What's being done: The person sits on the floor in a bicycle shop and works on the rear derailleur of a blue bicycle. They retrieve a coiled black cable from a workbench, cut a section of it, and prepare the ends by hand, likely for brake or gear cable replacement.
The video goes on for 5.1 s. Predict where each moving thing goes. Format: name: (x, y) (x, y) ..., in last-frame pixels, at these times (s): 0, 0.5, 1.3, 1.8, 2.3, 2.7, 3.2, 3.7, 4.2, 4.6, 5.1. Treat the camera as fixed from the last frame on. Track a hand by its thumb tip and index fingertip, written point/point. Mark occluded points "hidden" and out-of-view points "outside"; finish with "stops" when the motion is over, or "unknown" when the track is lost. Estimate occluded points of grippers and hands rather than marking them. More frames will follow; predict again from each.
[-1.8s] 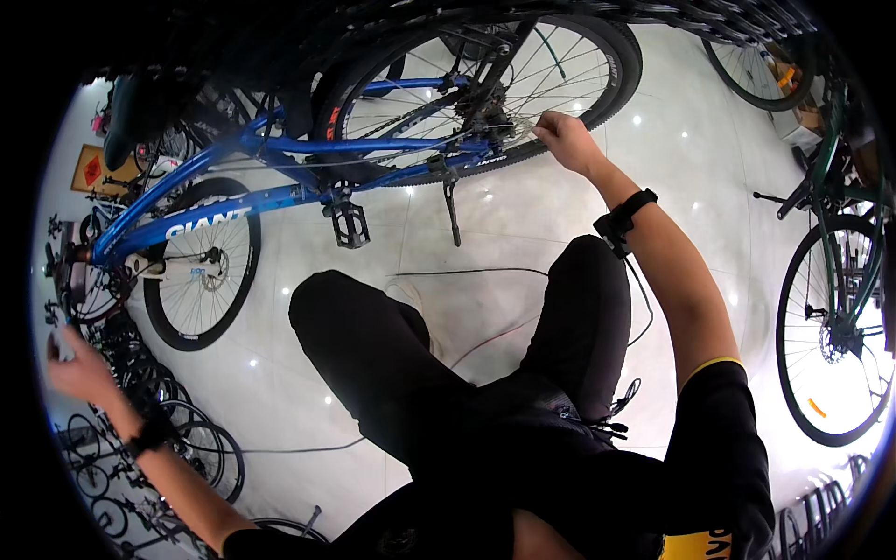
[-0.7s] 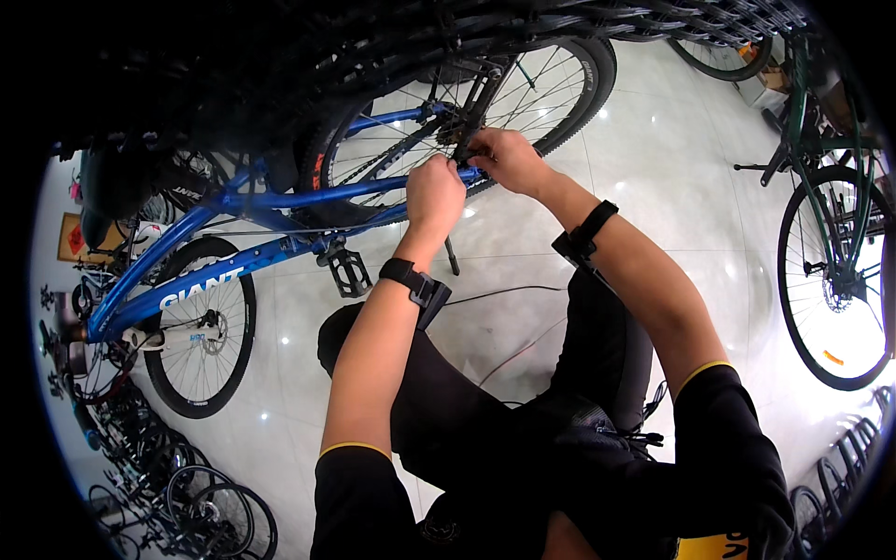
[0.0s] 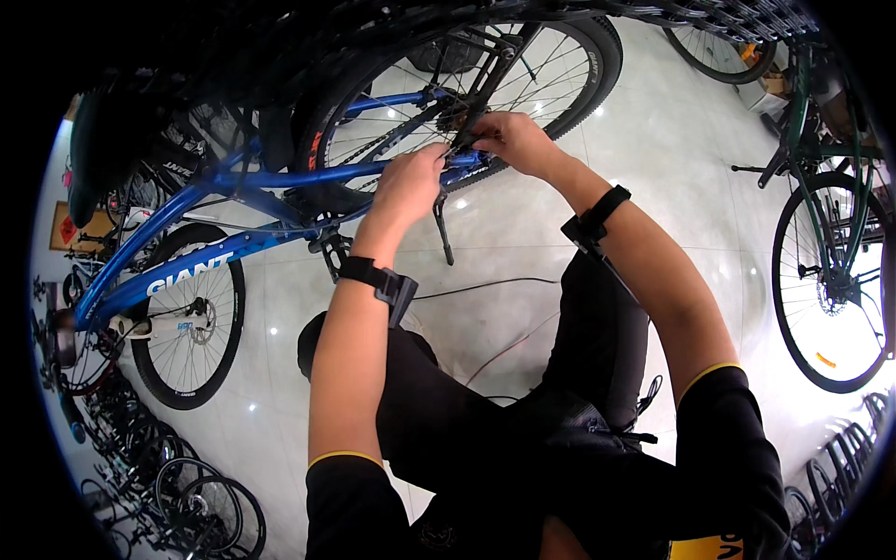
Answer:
gray brake cable with steel inner wire: (305, 231) (321, 224) (319, 227) (323, 236) (315, 238) (298, 253) (292, 237) (291, 241) (297, 257) (294, 315) (234, 414)
left hand: (441, 159)/(445, 151) (469, 155)/(452, 155) (464, 147)/(452, 151) (465, 145)/(459, 163) (463, 146)/(460, 161) (446, 175)/(444, 180) (431, 177)/(430, 168) (416, 169)/(418, 166) (444, 217)/(450, 200) (425, 296)/(424, 308) (314, 379)/(311, 385)
right hand: (480, 149)/(474, 131) (497, 143)/(494, 132) (508, 140)/(512, 136) (501, 141)/(499, 133) (494, 138)/(493, 131) (469, 141)/(468, 153) (462, 145)/(458, 152) (445, 153)/(443, 163) (437, 192)/(437, 202) (473, 149)/(469, 158) (372, 333)/(373, 347)

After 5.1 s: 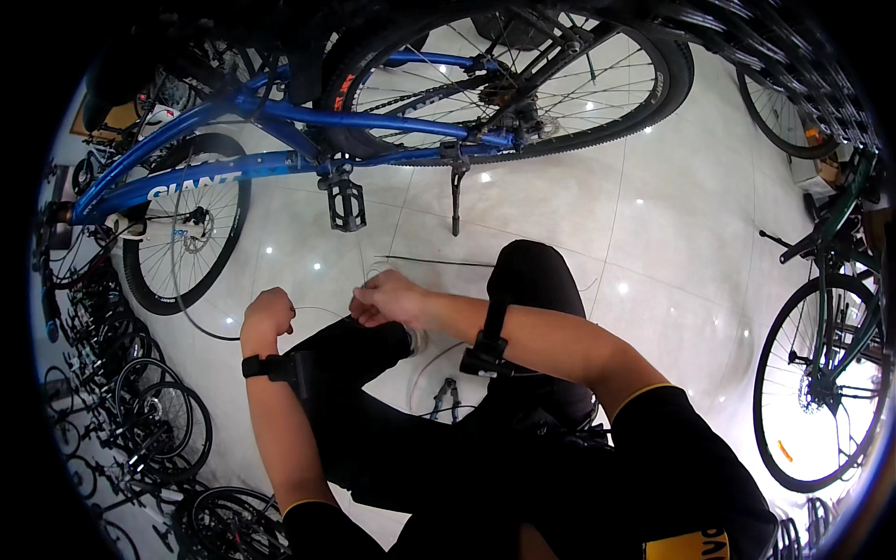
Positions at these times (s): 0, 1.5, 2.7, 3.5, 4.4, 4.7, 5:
gray brake cable with steel inner wire: (203, 330) (318, 215) (302, 236) (300, 232) (309, 217) stops
left hand: (290, 312)/(286, 317) (472, 233)/(475, 229) (412, 277)/(410, 272) (407, 280)/(406, 273) (406, 276)/(407, 271) (411, 259)/(410, 254) (455, 173)/(450, 162)
right hand: (357, 283)/(354, 297) (582, 250)/(597, 202) (473, 170)/(458, 149) (465, 155)/(455, 143) (517, 136)/(524, 115) (584, 134)/(580, 129) (696, 191)/(697, 194)

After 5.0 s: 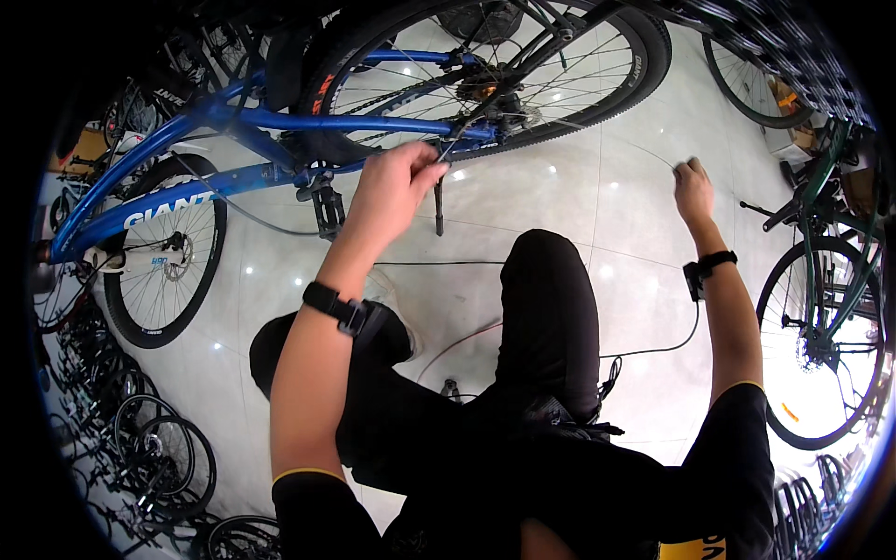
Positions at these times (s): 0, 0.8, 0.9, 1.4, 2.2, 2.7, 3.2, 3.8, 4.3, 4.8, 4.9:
gray brake cable with steel inner wire: (287, 231) (305, 157) (309, 156) (311, 164) (299, 134) (259, 133) (257, 138) (250, 134) stops
left hand: (440, 172)/(434, 162) (444, 124)/(436, 131) (440, 129)/(436, 131) (451, 122)/(445, 123) (442, 127)/(435, 120) (345, 126)/(347, 134) (350, 132)/(348, 127) (348, 131)/(351, 127) (329, 103)/(335, 116) stops
right hand: (678, 170)/(679, 173) (509, 129)/(509, 106) (505, 126)/(506, 107) (496, 119)/(490, 106) (537, 126)/(539, 124) (542, 128)/(546, 128) (545, 129)/(547, 128) (537, 133)/(539, 133) (547, 126)/(550, 127) (542, 134)/(545, 138) (545, 130)/(546, 135)

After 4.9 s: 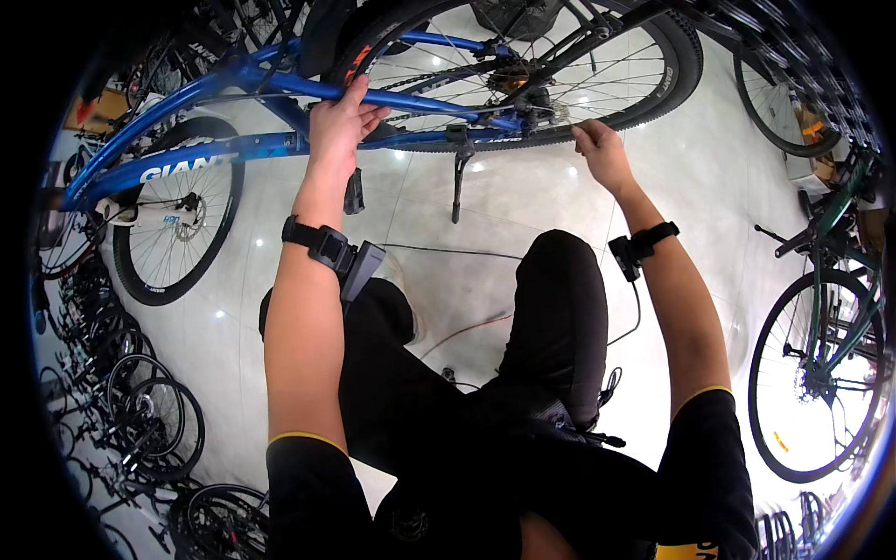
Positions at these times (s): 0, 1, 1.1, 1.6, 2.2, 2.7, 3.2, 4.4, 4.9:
gray brake cable with steel inner wire: (277, 97) (276, 103) (276, 104) (272, 97) (272, 93) (272, 92) (256, 93) (277, 89) (274, 92)
left hand: (366, 77)/(370, 90) (345, 98)/(348, 102) (342, 99)/(348, 101) (346, 95)/(356, 98) (343, 94)/(353, 97) (341, 93)/(350, 95) (312, 87)/(315, 89) (238, 85)/(247, 93) (233, 87)/(249, 97)
right hand: (575, 130)/(575, 135) (583, 128)/(580, 134) (579, 128)/(578, 130) (579, 137)/(577, 135) (582, 142)/(579, 144) (584, 147)/(582, 152) (574, 145)/(573, 147) (587, 152)/(585, 164) (582, 133)/(578, 136)

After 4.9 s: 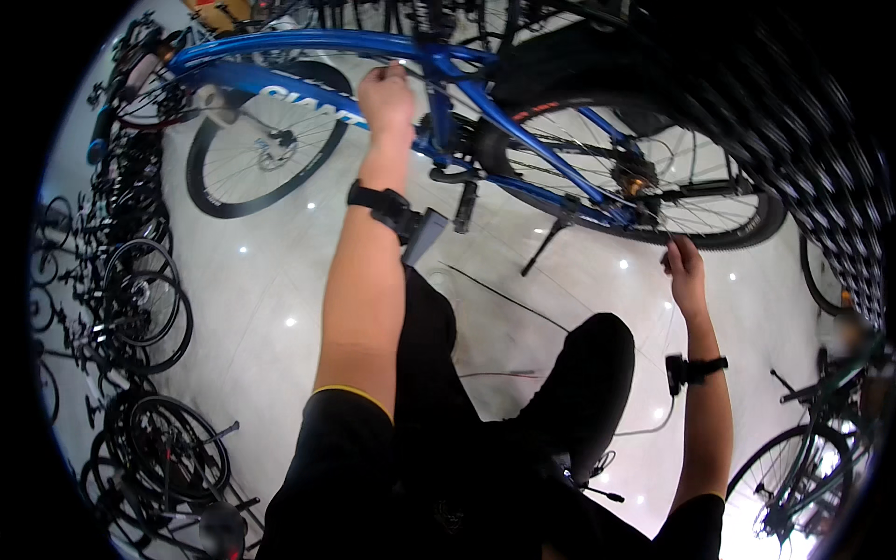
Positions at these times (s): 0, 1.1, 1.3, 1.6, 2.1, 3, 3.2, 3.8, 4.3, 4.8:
gray brake cable with steel inner wire: (434, 87) (421, 81) (430, 88) (424, 81) (438, 94) (458, 100) (455, 100) (463, 88) (461, 80) (455, 85)
left hand: (396, 60)/(406, 78) (492, 123)/(493, 126) (499, 128)/(503, 129) (492, 121)/(499, 123) (456, 182)/(452, 177) (512, 151)/(520, 153) (519, 148)/(526, 150) (524, 145)/(530, 141) (521, 137)/(528, 133) (536, 134)/(534, 140)
right hand: (669, 244)/(664, 245) (648, 218)/(650, 208) (648, 216)/(650, 207) (649, 217)/(650, 209) (642, 212)/(645, 201) (650, 214)/(650, 208) (650, 216)/(652, 210) (657, 222)/(662, 224) (657, 217)/(663, 219) (655, 216)/(657, 208)

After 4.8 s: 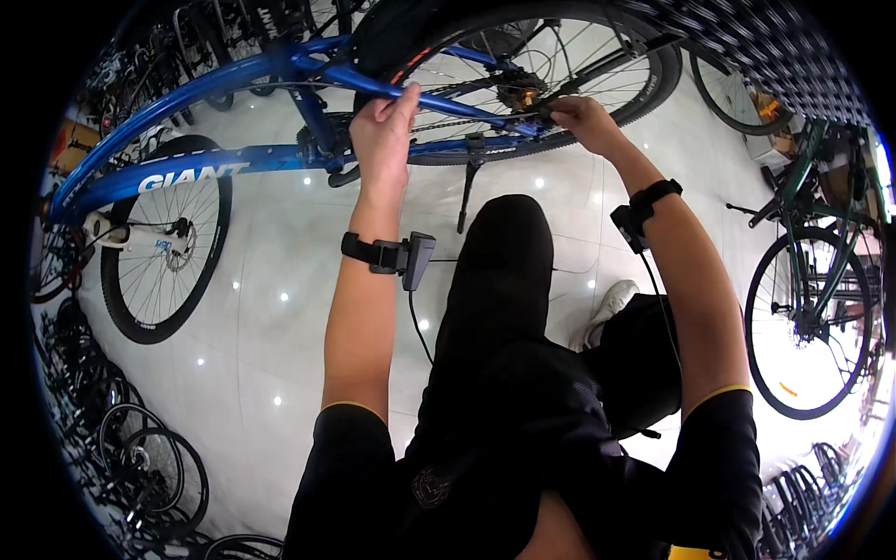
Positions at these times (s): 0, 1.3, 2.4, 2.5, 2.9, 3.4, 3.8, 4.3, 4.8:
right hand: (553, 116)/(552, 108) (572, 116)/(575, 119) (562, 125)/(562, 114) (559, 122)/(561, 114) (559, 113)/(561, 110) (566, 114)/(568, 110) (571, 117)/(576, 116) stops

